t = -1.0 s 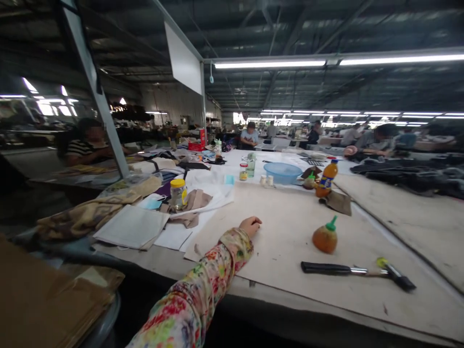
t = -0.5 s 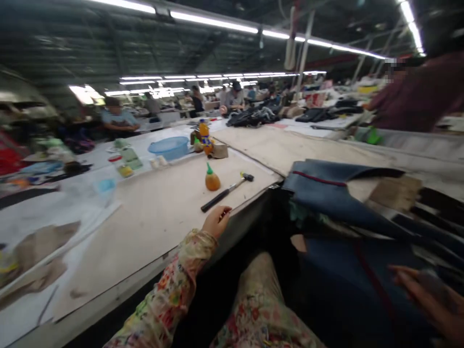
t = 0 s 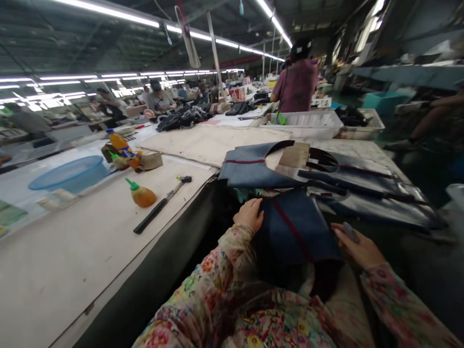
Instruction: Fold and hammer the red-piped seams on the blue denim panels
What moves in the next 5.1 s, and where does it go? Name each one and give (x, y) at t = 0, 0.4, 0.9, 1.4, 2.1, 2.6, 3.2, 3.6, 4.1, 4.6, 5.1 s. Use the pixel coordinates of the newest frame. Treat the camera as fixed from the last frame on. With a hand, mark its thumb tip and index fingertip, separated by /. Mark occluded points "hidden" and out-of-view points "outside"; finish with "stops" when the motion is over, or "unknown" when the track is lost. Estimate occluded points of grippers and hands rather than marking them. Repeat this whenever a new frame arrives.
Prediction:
blue denim panel with red piping: (296, 232) (295, 232) (290, 238) (286, 225) (283, 220) stops
small flat grey tool: hidden (312, 192) (335, 229) (339, 239) (339, 241) (344, 229) (324, 213) (305, 214) (285, 214) stops
left hand: (262, 213)/(262, 201) (268, 210)/(268, 199) (271, 219)/(275, 208) (290, 222)/(296, 211) (296, 220)/(299, 215) (322, 226)/(320, 214) (318, 226)/(316, 214) (301, 223)/(301, 213) (281, 225)/(283, 214) (280, 233)/(281, 219) (282, 221)/(282, 218)

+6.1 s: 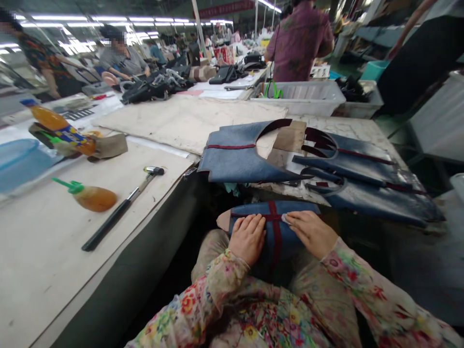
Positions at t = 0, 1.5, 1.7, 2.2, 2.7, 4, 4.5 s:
black-handled hammer: (127, 204) (127, 204) (127, 204) (127, 204) (127, 204) (250, 222) (250, 232)
small flat grey tool: (286, 218) (271, 217) (273, 218) (288, 220) (307, 225) (304, 229) (304, 229)
left hand: (265, 232)/(267, 220) (239, 228)/(238, 216) (256, 231)/(256, 217) (262, 231)/(264, 220) (176, 218)/(175, 206) (234, 249)/(235, 246) (235, 251)/(236, 244)
right hand: (292, 226)/(283, 219) (275, 222)/(266, 217) (280, 225)/(271, 218) (296, 228)/(287, 219) (314, 239)/(305, 224) (309, 242)/(302, 228) (310, 241)/(303, 227)

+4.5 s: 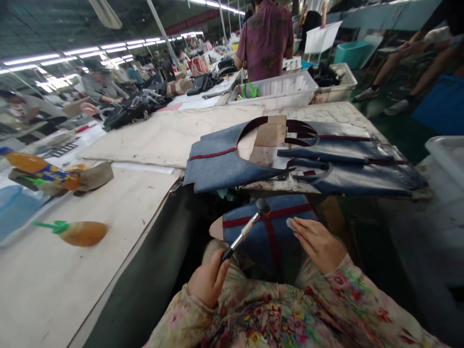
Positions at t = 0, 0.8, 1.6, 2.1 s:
black-handled hammer: (241, 237) (263, 233) (268, 224) (227, 248)
left hand: (226, 260)/(229, 251) (250, 249)/(248, 251) (254, 247)/(253, 249) (212, 274)/(213, 272)
right hand: (298, 233)/(290, 222) (299, 237)/(291, 224) (300, 243)/(291, 228) (298, 245)/(290, 228)

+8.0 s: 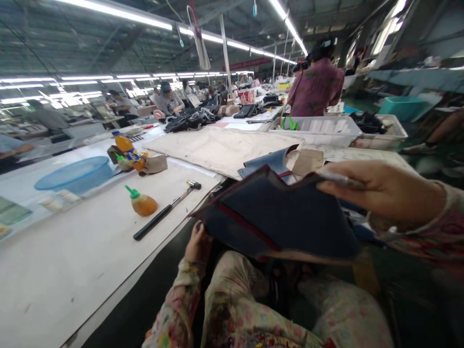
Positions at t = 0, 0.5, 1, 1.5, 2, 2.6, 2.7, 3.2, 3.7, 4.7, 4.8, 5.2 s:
blue denim panel with red piping: (272, 217) (300, 260) (306, 255) (300, 252) (299, 252) (296, 250) (296, 249) (295, 246) stops
blue denim panel with red piping: (267, 164) (267, 164) (283, 176) (267, 173) (263, 175) stops
small flat grey tool: (335, 179) (372, 250) (373, 251) (359, 238) (361, 265) (360, 272) (359, 271) (365, 268) (358, 244) (302, 245) stops
left hand: (205, 225)/(203, 220) (233, 225)/(232, 221) (274, 196)/(273, 201) (236, 187)/(238, 188) (305, 253)/(311, 238) (314, 255)/(317, 244) (316, 254)/(320, 243) (351, 263)/(352, 246) (345, 265)/(344, 246) (293, 267)/(294, 247) (293, 269)/(294, 249) (297, 256)/(295, 243)
right hand: (325, 190)/(326, 191) (373, 256)/(364, 249) (364, 250)/(354, 243) (359, 252)/(350, 242) (355, 264)/(351, 255) (357, 277)/(352, 262) (356, 276)/(352, 262) (360, 269)/(356, 254) (365, 260)/(357, 244) (311, 256)/(304, 244) (312, 256)/(304, 245) (309, 252)/(300, 245)

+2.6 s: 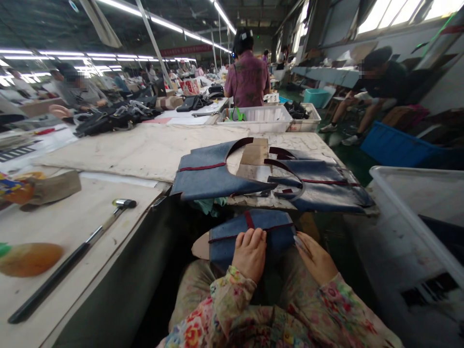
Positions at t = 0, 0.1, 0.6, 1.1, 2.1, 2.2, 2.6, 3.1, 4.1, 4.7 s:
small flat grey tool: (301, 244) (300, 243) (303, 240) (296, 222) (254, 238) (255, 239) (254, 239) (250, 235) (232, 241) (209, 243)
left hand: (264, 245)/(266, 232) (266, 243)/(269, 231) (294, 240)/(293, 224) (290, 244)/(287, 226) (249, 265)/(247, 244) (249, 267)/(247, 245) (250, 252)/(247, 239) (252, 249)/(250, 237) (230, 256)/(230, 240) (208, 259)/(206, 245)
right hand: (299, 249)/(295, 237) (299, 249)/(295, 236) (300, 243)/(296, 230) (302, 235)/(296, 222) (262, 247)/(255, 237) (262, 248)/(255, 238) (260, 244)/(252, 238) (258, 241)/(249, 234) (239, 245)/(230, 242) (214, 247)/(207, 245)

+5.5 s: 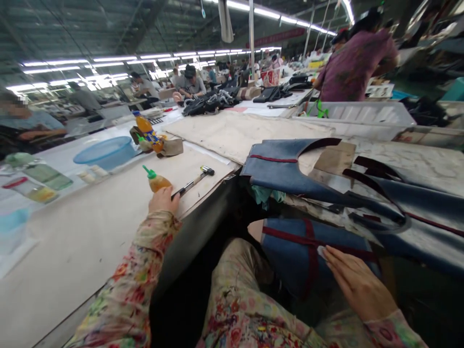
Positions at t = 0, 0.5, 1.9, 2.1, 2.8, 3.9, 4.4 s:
black-handled hammer: (184, 189) (245, 218) (293, 249) (300, 256) (306, 251) (273, 249) (268, 253)
small flat grey tool: (322, 251) (332, 256) (340, 262) (343, 267) (342, 265) (339, 265) (338, 264)
left hand: (182, 192)/(175, 188) (234, 233)/(232, 240) (284, 259)/(282, 259) (286, 263)/(281, 264) (296, 261)/(289, 263) (262, 265)/(261, 267) (257, 266)/(254, 265)
right hand: (329, 269)/(321, 251) (341, 274)/(332, 256) (352, 283)/(340, 263) (352, 283)/(341, 264) (352, 284)/(341, 265) (348, 282)/(340, 263) (346, 281)/(339, 262)

